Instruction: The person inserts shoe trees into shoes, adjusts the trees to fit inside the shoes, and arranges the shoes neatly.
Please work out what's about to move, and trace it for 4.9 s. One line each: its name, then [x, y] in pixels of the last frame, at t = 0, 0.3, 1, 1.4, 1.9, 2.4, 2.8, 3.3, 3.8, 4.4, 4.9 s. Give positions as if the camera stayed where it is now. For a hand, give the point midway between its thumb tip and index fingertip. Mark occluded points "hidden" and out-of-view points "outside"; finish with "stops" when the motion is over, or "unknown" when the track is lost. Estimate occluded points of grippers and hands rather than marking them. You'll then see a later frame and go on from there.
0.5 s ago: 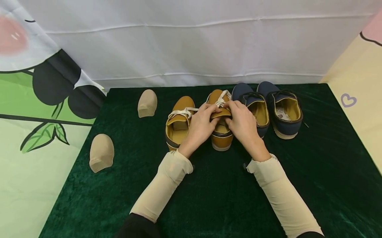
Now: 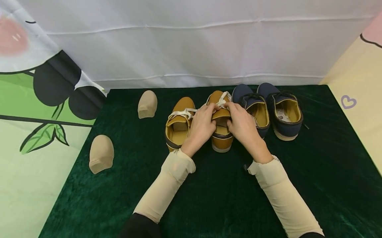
beige shoe tree: [147, 104] [147, 104] [147, 104] [147, 104] [147, 104] [147, 104] [148, 102] [149, 100] [149, 101] [149, 100] [154, 95]
left hand: [210, 114] [210, 115] [211, 114] [213, 114] [201, 104] [176, 97] [159, 97] [149, 101] [144, 105] [142, 103] [147, 98]
right hand: [221, 113] [222, 112] [223, 112] [222, 112] [223, 111] [227, 110] [232, 107] [238, 106] [245, 105] stops

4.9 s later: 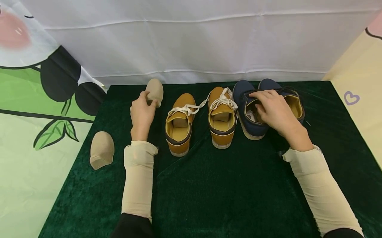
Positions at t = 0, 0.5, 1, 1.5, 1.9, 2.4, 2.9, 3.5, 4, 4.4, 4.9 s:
beige shoe tree: [155, 92] [164, 84] [181, 90] [195, 98] [209, 104] [233, 113] [254, 114] [266, 118] [266, 115] [267, 116] [265, 113]
left hand: [147, 95] [157, 89] [175, 93] [189, 98] [204, 105] [228, 113] [249, 116] [262, 117] [262, 115] [262, 112] [257, 110]
right hand: [248, 100] [254, 97] [254, 96] [253, 96] [253, 96] [254, 96] [254, 96] [254, 98] [256, 98] [262, 101] [265, 105]

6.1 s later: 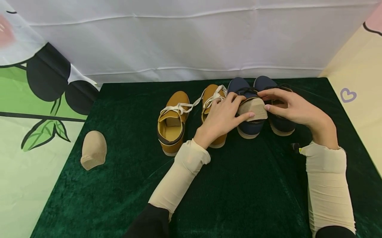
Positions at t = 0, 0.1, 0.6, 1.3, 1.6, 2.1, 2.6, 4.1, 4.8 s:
left hand: [243, 106] [243, 106] [243, 106] [243, 105] [245, 104] [246, 106] [246, 107] [248, 96] [244, 94]
right hand: [255, 101] [255, 101] [254, 101] [252, 101] [253, 101] [254, 120] [253, 124] stops

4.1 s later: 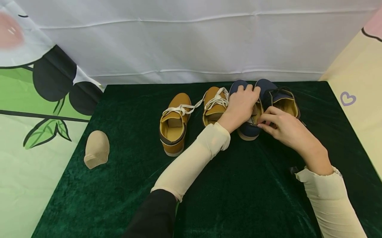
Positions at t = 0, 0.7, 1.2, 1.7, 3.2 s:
left hand: [249, 98] [245, 96] [248, 98] [249, 96] [240, 105]

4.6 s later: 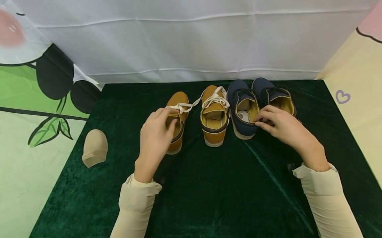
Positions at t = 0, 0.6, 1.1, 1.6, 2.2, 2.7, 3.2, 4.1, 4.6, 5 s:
beige shoe tree: [95, 147] [95, 147] [95, 147] [98, 143] [98, 144] [102, 138] [111, 132] [137, 122] [151, 116] [165, 113]
left hand: [172, 116] [143, 127] [108, 134] [96, 144] [91, 150] [97, 142] [108, 134] [135, 123] [152, 118] [166, 115]
right hand: [249, 123] [249, 123] [249, 123] [249, 123] [248, 123] [248, 123] [248, 123] [248, 123] [249, 123] [257, 118]

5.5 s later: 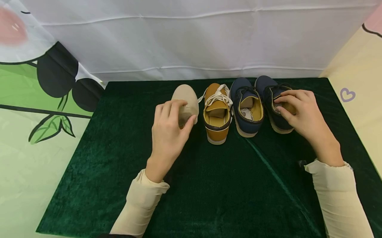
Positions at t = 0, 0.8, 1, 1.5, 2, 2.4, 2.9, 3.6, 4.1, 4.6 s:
beige shoe tree: [186, 104] [212, 103] [220, 105] [246, 108] [269, 109] [283, 111] [290, 112] [294, 111] [290, 107] [287, 104]
left hand: [186, 110] [213, 112] [221, 113] [247, 117] [271, 118] [283, 116] [291, 112] [293, 105] [280, 98] [276, 99]
right hand: [271, 106] [283, 96] [284, 96] [285, 95] [287, 94] [287, 95] [291, 98] [295, 104] [295, 102] [292, 100]

